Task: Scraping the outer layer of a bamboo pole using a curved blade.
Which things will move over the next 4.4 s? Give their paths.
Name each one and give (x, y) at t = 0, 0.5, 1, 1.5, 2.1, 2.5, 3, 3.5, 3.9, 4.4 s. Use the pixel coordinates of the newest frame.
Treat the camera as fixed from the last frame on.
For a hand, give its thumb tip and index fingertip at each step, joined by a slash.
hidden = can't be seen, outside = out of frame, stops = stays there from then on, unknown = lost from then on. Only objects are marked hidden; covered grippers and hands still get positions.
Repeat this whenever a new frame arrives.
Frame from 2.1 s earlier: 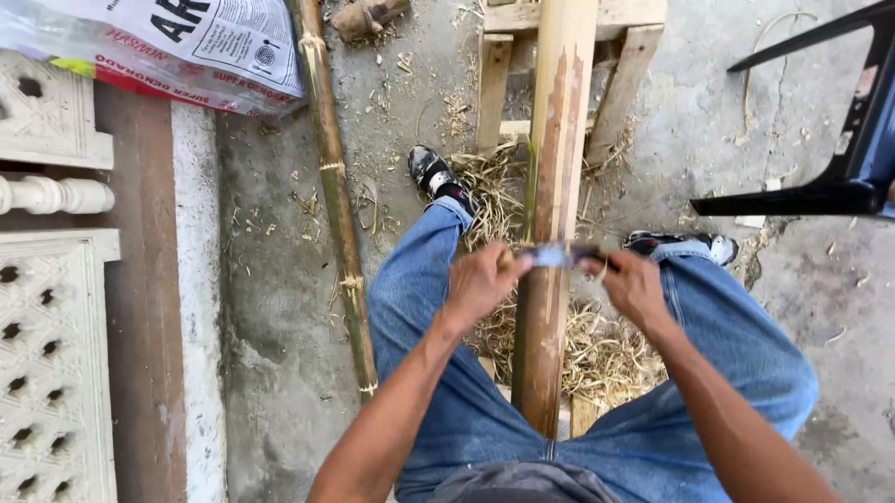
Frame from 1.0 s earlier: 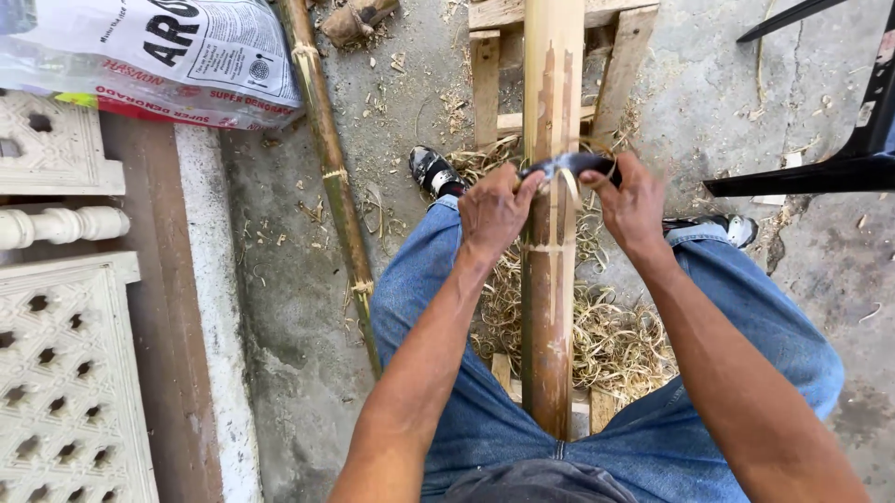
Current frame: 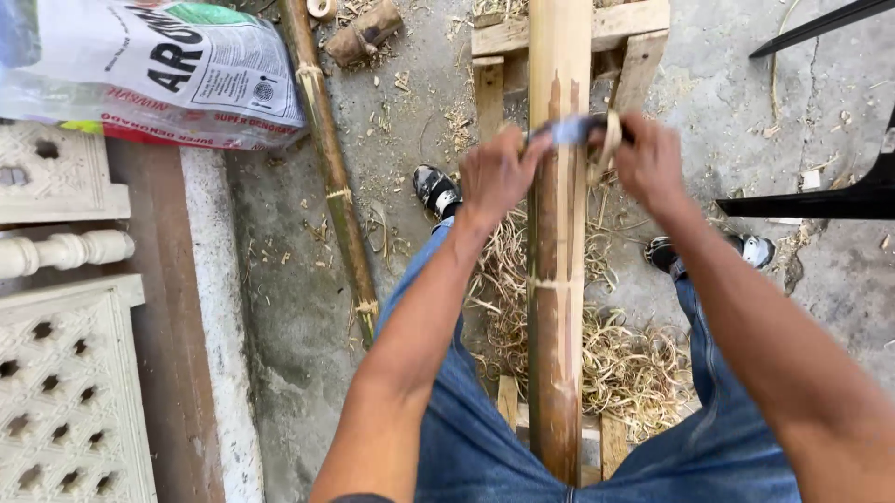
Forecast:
curved blade with wooden handle: (571, 130) (564, 91) (565, 239) (568, 268) (563, 159) (567, 52) (563, 219) (556, 380) (565, 98) (561, 122)
left hand: (547, 141)/(516, 162) (543, 103)/(514, 121) (544, 251)/(513, 261) (549, 288)/(520, 300) (542, 171)/(509, 190) (545, 63)/(515, 84) (544, 231)/(512, 247) (545, 383)/(512, 385) (547, 112)/(509, 128) (542, 135)/(508, 151)
right hand: (602, 125)/(606, 128) (593, 86)/(598, 89) (586, 243)/(599, 242) (590, 268)/(608, 270) (596, 163)/(594, 161) (598, 46)/(603, 49) (585, 225)/(595, 222) (582, 379)/(593, 377) (599, 101)/(602, 95) (584, 125)/(587, 123)

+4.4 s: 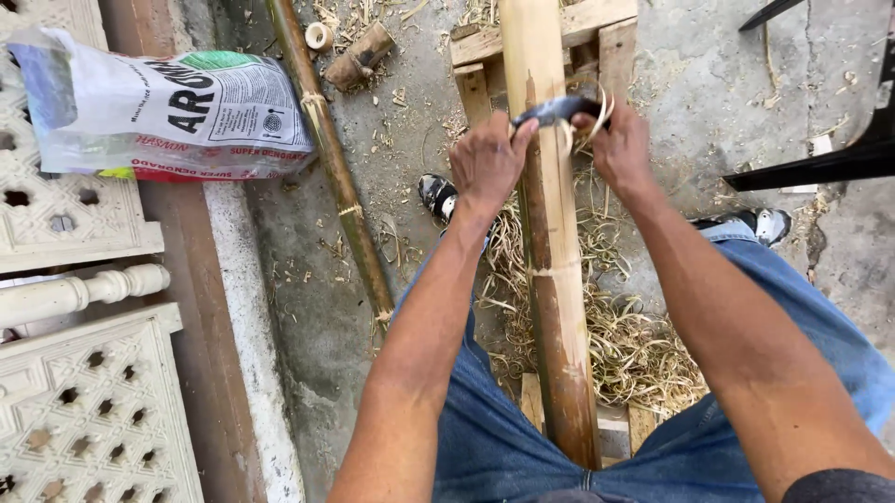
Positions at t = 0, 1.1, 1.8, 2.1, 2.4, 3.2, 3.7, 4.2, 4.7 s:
curved blade with wooden handle: (552, 110) (587, 323) (558, 62) (563, 64) (563, 151) (582, 403) (553, 64) (570, 216) (592, 383)
left hand: (536, 125)/(506, 144) (575, 340)/(543, 353) (535, 79)/(510, 97) (539, 80)/(513, 92) (544, 171)/(518, 173) (565, 419)/(539, 420) (530, 87)/(502, 106) (549, 233)/(520, 245) (570, 408)/(543, 411)
right hand: (574, 111)/(579, 108) (609, 322)/(613, 319) (588, 67)/(599, 61) (585, 75)/(595, 79) (590, 162)/(598, 157) (613, 412)/(619, 404) (587, 75)/(598, 69) (596, 216)/(613, 213) (620, 381)/(630, 379)

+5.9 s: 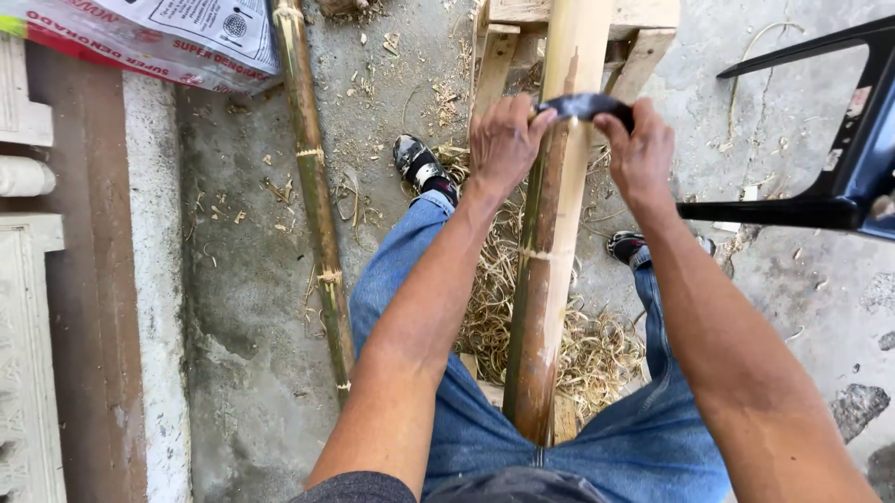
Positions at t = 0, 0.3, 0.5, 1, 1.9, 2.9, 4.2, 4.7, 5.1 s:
curved blade with wooden handle: (576, 106) (570, 201) (573, 240) (550, 357) (594, 78) (543, 337) (572, 254) (551, 359) (575, 292)
left hand: (551, 112)/(530, 121) (550, 208)/(526, 212) (550, 250)/(525, 246) (531, 359)/(512, 348) (567, 82)/(544, 92) (525, 347)/(505, 349) (550, 264)/(527, 261) (533, 373)/(511, 368) (556, 304)/(531, 304)
right hand: (602, 106)/(617, 125) (590, 209)/(619, 220) (591, 245)/(620, 251) (576, 366)/(588, 371) (624, 81)/(642, 96) (581, 350)/(590, 358) (594, 263)/(614, 270) (579, 365)/(579, 363) (597, 299)/(608, 303)

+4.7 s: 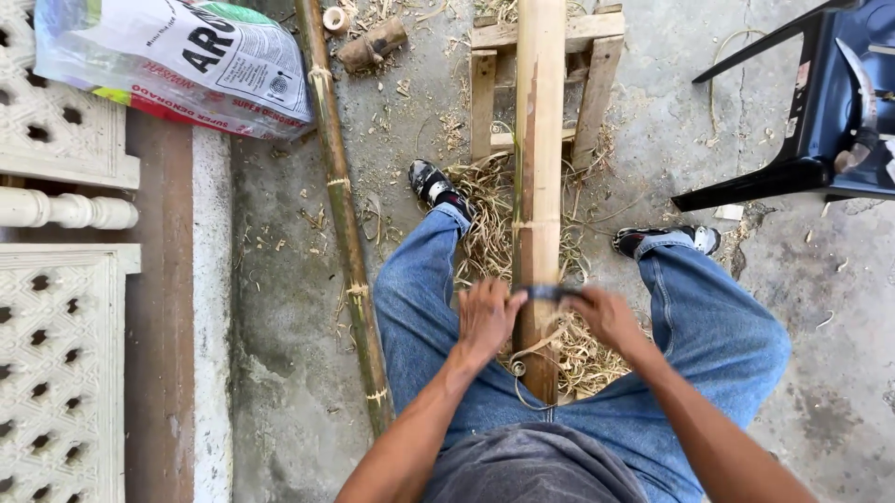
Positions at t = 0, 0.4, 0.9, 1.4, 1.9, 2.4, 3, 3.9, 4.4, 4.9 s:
curved blade with wooden handle: (543, 292) (554, 226) (540, 253) (388, 235) (421, 235) (414, 241) (399, 273) (373, 297) (408, 259) (406, 259)
thick partly peeled bamboo pole: (538, 189) (538, 189) (538, 189) (538, 189) (538, 189) (541, 145) (535, 137) (545, 141) (532, 140) (536, 144)
left hand: (525, 294)/(506, 297) (537, 232)/(518, 237) (503, 282)/(491, 293) (429, 270)/(413, 279) (442, 277)/(425, 283) (438, 278)/(422, 285) (431, 307)/(419, 315) (407, 315)/(393, 327) (435, 313)/(417, 320) (431, 305)/(414, 312)
right hand: (569, 300)/(571, 304) (574, 232)/(586, 239) (635, 284)/(637, 283) (532, 311)/(584, 265) (624, 255)/(626, 270) (525, 270)/(581, 233) (507, 262)/(565, 234) (509, 272)/(569, 242) (509, 271)/(562, 247) (519, 266)/(559, 255)

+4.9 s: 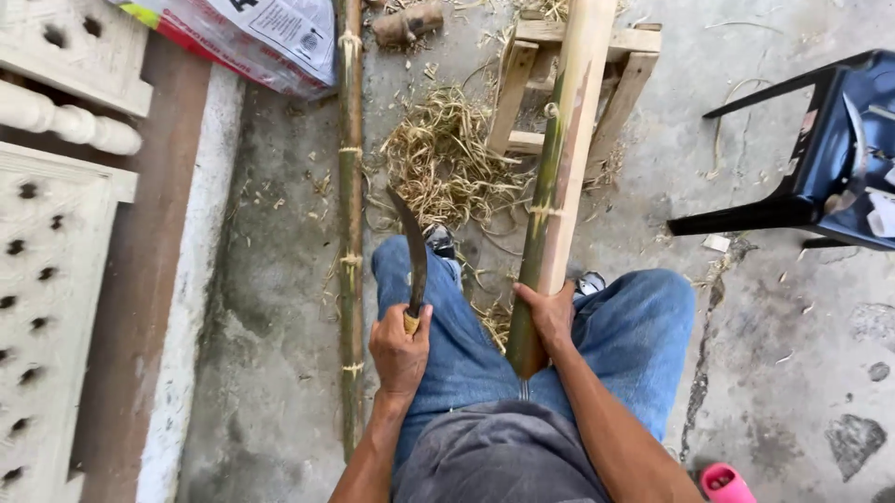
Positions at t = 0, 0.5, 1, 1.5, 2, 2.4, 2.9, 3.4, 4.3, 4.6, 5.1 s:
curved blade with wooden handle: (415, 258) (408, 258) (491, 129) (572, 113) (573, 63) (560, 146) (557, 218) (545, 272) (576, 123) (563, 191) (525, 337)
thick partly peeled bamboo pole: (559, 176) (565, 180) (563, 182) (544, 203) stops
left hand: (431, 308)/(412, 311) (425, 294)/(406, 292) (449, 182)/(446, 199) (551, 117)/(532, 131) (550, 72)/(527, 87) (537, 154)/(516, 167) (534, 222)/(510, 233) (525, 272)/(499, 283) (554, 130)/(531, 141) (539, 197)/(514, 207) (509, 326)/(480, 323)
right hand: (518, 286)/(556, 284) (518, 278)/(570, 277) (518, 284)/(572, 279) (608, 112)/(621, 103) (588, 74)/(599, 77) (573, 155)/(593, 166) (567, 228)/(595, 237) (564, 282)/(576, 289) (594, 132)/(607, 134) (575, 201)/(595, 207) (544, 343)/(557, 353)

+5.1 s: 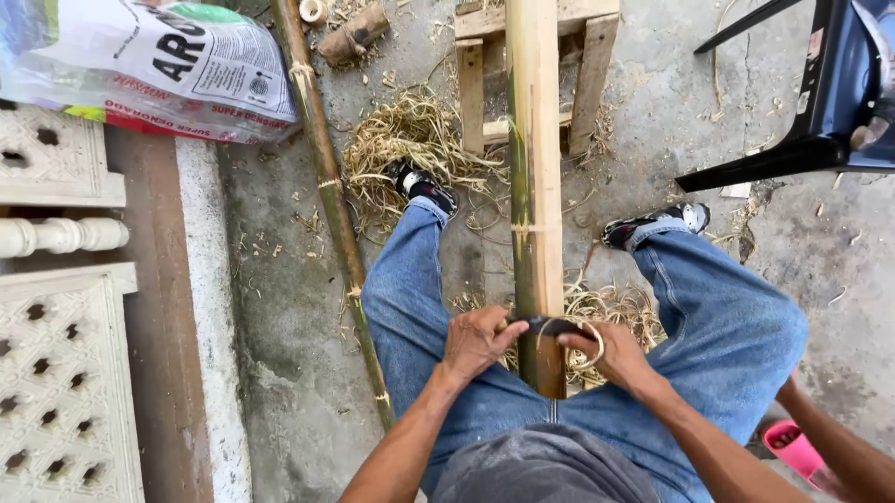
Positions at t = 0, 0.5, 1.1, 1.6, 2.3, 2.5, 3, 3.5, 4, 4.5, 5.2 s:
curved blade with wooden handle: (545, 326) (532, 32) (537, 127) (542, 255) (545, 206) (546, 229) (540, 283) (522, 44) (533, 151) (538, 306) (530, 67)
left hand: (525, 323)/(497, 325) (511, 44)/(487, 62) (515, 138)/(493, 153) (520, 266)/(496, 281) (524, 217)/(503, 232) (525, 238)/(502, 248) (519, 296)/(498, 295) (502, 55)/(486, 71) (513, 162)/(495, 176) (519, 311)/(498, 319) (510, 79)/(493, 92)
right hand: (566, 325)/(583, 330) (554, 32)/(568, 37) (551, 131)/(573, 133) (559, 257)/(579, 265) (564, 214)/(574, 215) (562, 234)/(574, 233) (569, 292)/(587, 295) (550, 55)/(566, 60) (556, 156)/(582, 163) (570, 314)/(582, 318) (551, 75)/(574, 79)

